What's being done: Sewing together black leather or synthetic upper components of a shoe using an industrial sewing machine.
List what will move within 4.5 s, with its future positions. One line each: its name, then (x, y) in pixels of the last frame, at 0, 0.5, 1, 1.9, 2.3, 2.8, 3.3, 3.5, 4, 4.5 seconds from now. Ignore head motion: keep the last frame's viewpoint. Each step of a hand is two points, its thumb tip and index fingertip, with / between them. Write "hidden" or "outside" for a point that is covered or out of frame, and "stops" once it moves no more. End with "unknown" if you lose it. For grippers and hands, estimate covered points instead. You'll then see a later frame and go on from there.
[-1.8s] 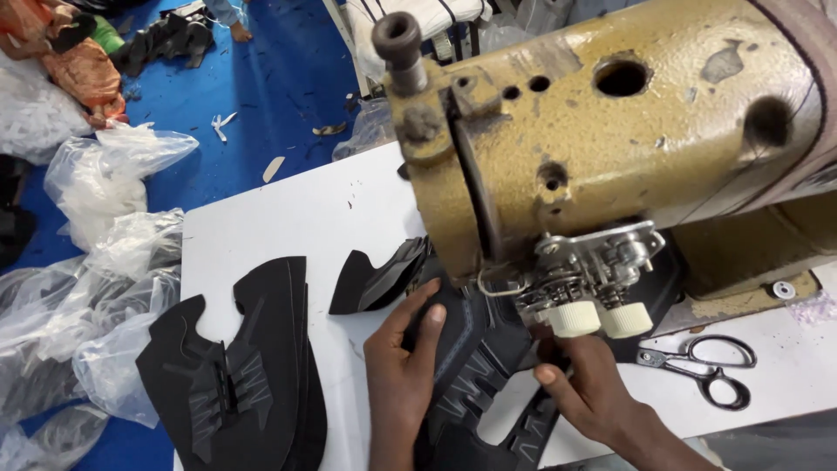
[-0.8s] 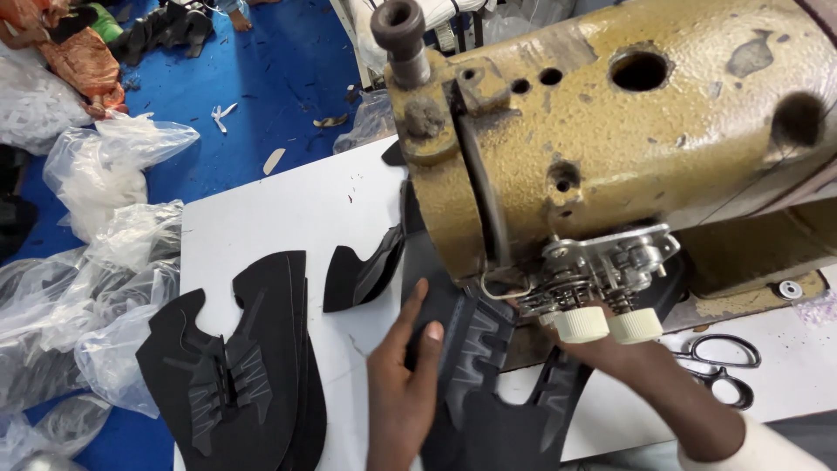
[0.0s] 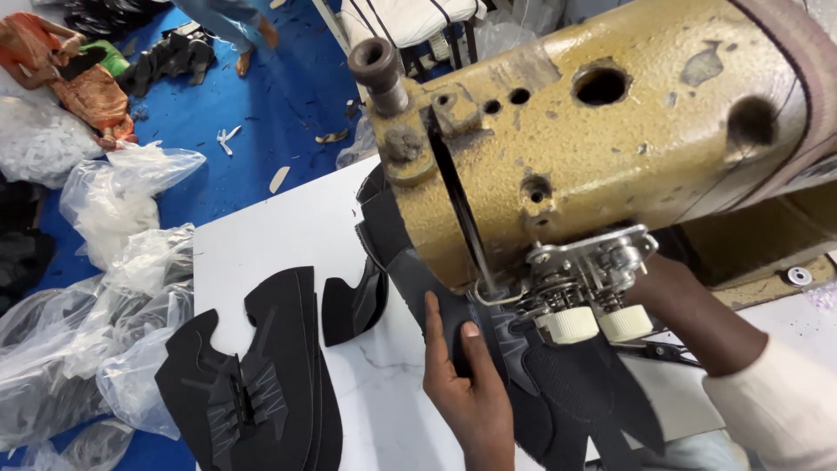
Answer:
black-handled metal scissors: (660, 352) (688, 367) hidden hidden hidden hidden (632, 389) stops
black shoe upper with grey panel: (353, 301) (353, 301) (328, 302) (232, 200) hidden hidden hidden hidden hidden hidden
black shoe upper with grey panel: (513, 340) (485, 340) (485, 340) (485, 340) (496, 336) (505, 333) (497, 327) (499, 311) (524, 328) (511, 311)
left hand: (467, 326)/(432, 299) (404, 346)/(354, 319) (379, 287)/(370, 266) (330, 269)/(309, 255) (472, 358)/(425, 318) (467, 367)/(412, 335) (460, 350)/(411, 317) (464, 331)/(420, 303) (464, 301)/(461, 270) (467, 288)/(476, 273)
right hand: (584, 275)/(570, 253) (755, 397)/(719, 341) unknown

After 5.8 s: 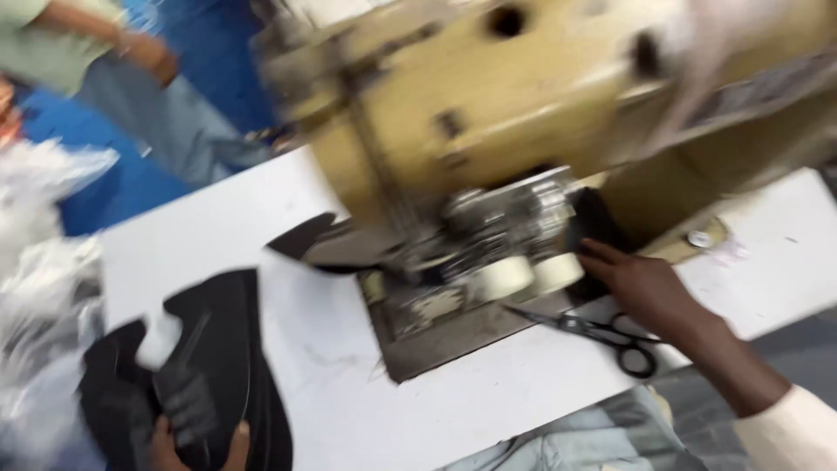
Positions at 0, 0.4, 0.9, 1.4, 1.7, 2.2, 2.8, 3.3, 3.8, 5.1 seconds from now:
black shoe upper: hidden (427, 446) (450, 433) (463, 408) (461, 403) (461, 426) (455, 431) (442, 415) (437, 409) (395, 384)
grey synthetic side panel: (591, 235) (526, 260) (436, 378) outside outside (283, 455) (267, 457) outside outside (290, 386)
right hand: (624, 294)/(584, 259) (577, 281)/(568, 264) (543, 375)/(529, 336) (383, 464)/(367, 437) (377, 469)/(358, 442) (393, 378)/(382, 341) (384, 423)/(372, 342) (392, 434)/(380, 374) (392, 437)/(375, 409) (458, 330)/(443, 307)

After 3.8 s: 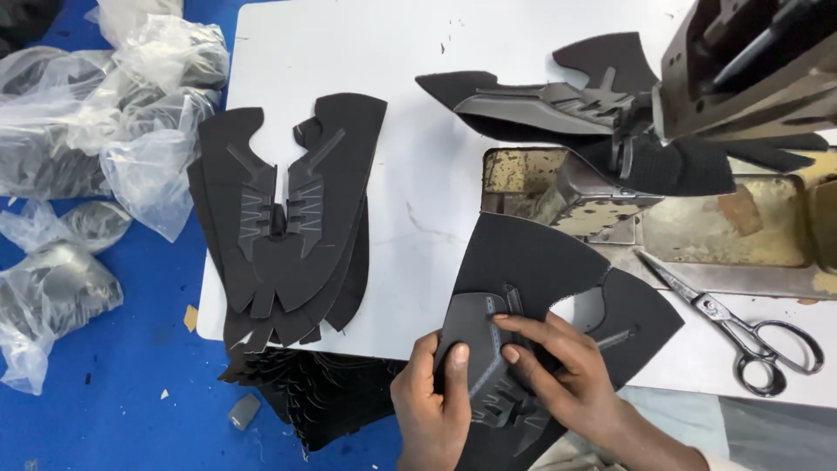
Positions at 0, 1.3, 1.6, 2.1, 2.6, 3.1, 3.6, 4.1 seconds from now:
black shoe upper: (530, 347) (557, 305) (557, 291) (548, 262) (539, 258) (612, 324) (607, 320) (614, 315)
grey synthetic side panel: (473, 340) (561, 262) (567, 252) (564, 223) (546, 211) (580, 263) (572, 262) (586, 249)
left hand: (460, 347)/(453, 340) (598, 252)/(620, 235) (594, 242)/(617, 229) (582, 209)/(607, 197) (574, 190)/(593, 170) (577, 241)/(569, 216) (586, 241)/(573, 205) (575, 274)/(575, 236)
right hand: (509, 354)/(501, 321) (675, 279)/(669, 246) (672, 301)/(646, 244) (654, 303)/(650, 236) (638, 311)/(633, 231) (714, 272)/(725, 241) (675, 291)/(669, 270) (664, 308)/(659, 260)

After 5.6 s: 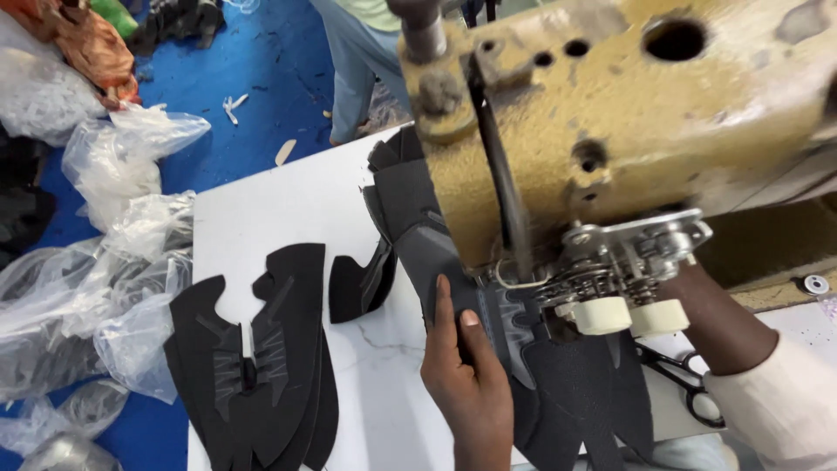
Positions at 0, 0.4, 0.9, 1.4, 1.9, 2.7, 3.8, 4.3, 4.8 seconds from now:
black-handled metal scissors: (680, 377) (680, 377) (680, 377) (680, 377) (680, 377) (680, 377) (572, 405) (309, 340) (455, 396)
black shoe upper with grey panel: (360, 281) (360, 281) (360, 281) (360, 281) (360, 281) (360, 281) (347, 249) (338, 259) (239, 138)
black shoe upper: (526, 343) (519, 317) (516, 318) (517, 312) (515, 303) (477, 276) (427, 217) stops
grey synthetic side panel: (445, 277) (455, 277) (446, 282) (450, 277) (429, 241) (411, 209) (395, 231) stops
left hand: (464, 314)/(441, 280) (459, 308)/(426, 279) (468, 320)/(412, 283) (466, 300)/(416, 271) (458, 274)/(456, 251) (450, 255)/(443, 227) (348, 246)/(343, 226) (343, 269)/(335, 249) (268, 214)/(269, 193)
right hand: (596, 280)/(596, 247) (635, 323)/(610, 306) (604, 387)/(617, 340) (606, 346)/(614, 308) (611, 328)/(619, 282) (609, 252)/(602, 231) (603, 422)/(587, 388) (381, 348)/(393, 301) (490, 418)/(499, 365)

